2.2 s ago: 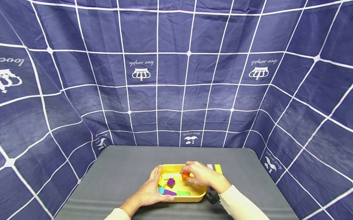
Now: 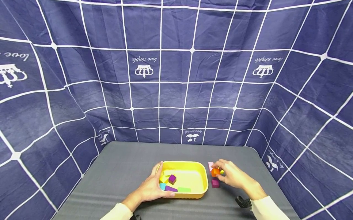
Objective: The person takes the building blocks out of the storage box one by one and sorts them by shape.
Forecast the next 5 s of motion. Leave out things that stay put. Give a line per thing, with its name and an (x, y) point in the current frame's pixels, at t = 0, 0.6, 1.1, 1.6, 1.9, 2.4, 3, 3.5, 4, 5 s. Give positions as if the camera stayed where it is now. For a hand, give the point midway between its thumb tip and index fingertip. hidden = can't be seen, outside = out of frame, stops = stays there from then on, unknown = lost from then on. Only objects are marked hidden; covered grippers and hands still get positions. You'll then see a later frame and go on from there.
orange cube block: (215, 172) (224, 176) (225, 180) (225, 182) stops
right hand: (214, 174) (221, 178) (222, 183) (222, 185) (222, 186) (221, 185) (219, 178) (207, 173) (190, 171) (170, 184)

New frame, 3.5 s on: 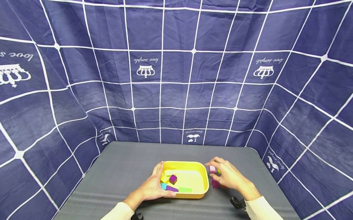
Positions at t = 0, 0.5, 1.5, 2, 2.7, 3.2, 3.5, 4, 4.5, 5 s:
dark purple cube block: (173, 179) (173, 179) (173, 179) (174, 180) (175, 177) (176, 176) (179, 175) (185, 173) (192, 172) (203, 171)
right hand: (207, 173) (191, 171) (170, 184) (170, 185) (172, 182) (173, 180) (176, 179) (182, 176) (189, 175) (201, 174)

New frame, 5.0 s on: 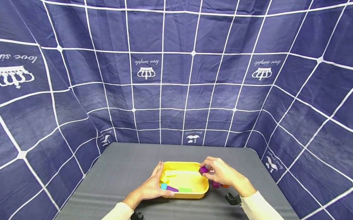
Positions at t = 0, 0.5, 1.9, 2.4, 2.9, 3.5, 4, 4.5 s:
dark purple cube block: (203, 170) (217, 170) (236, 182) stops
right hand: (201, 174) (215, 174) (234, 185) (232, 187) (231, 183) (217, 174) (193, 177) (181, 186)

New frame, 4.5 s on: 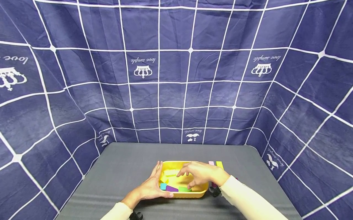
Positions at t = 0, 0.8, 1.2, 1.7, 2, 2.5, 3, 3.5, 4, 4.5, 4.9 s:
long purple rectangular block: (172, 189) (172, 189) (172, 189) (171, 187) (173, 182) (177, 177) (181, 171) (188, 167) (199, 163) (211, 160) (219, 159)
right hand: (180, 186) (172, 193) (172, 194) (171, 190) (172, 185) (174, 179) (178, 178) (185, 172) (194, 167) (207, 162) (216, 162)

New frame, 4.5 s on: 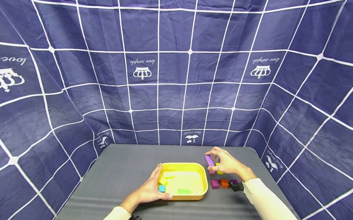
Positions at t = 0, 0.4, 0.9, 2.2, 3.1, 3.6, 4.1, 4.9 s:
long purple rectangular block: (210, 161) (219, 161) (227, 163) (228, 168) stops
right hand: (206, 164) (216, 164) (223, 166) (225, 171) (222, 165) (210, 165) (196, 167) (170, 177)

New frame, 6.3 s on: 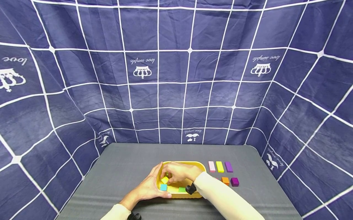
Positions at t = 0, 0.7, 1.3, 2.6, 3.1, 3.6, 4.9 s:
yellow cube block: (165, 180) (167, 176) (174, 173) (197, 169) (207, 169) (218, 170) (242, 176)
right hand: (162, 184) (164, 179) (170, 176) (196, 172) (206, 172) (218, 172) (241, 179)

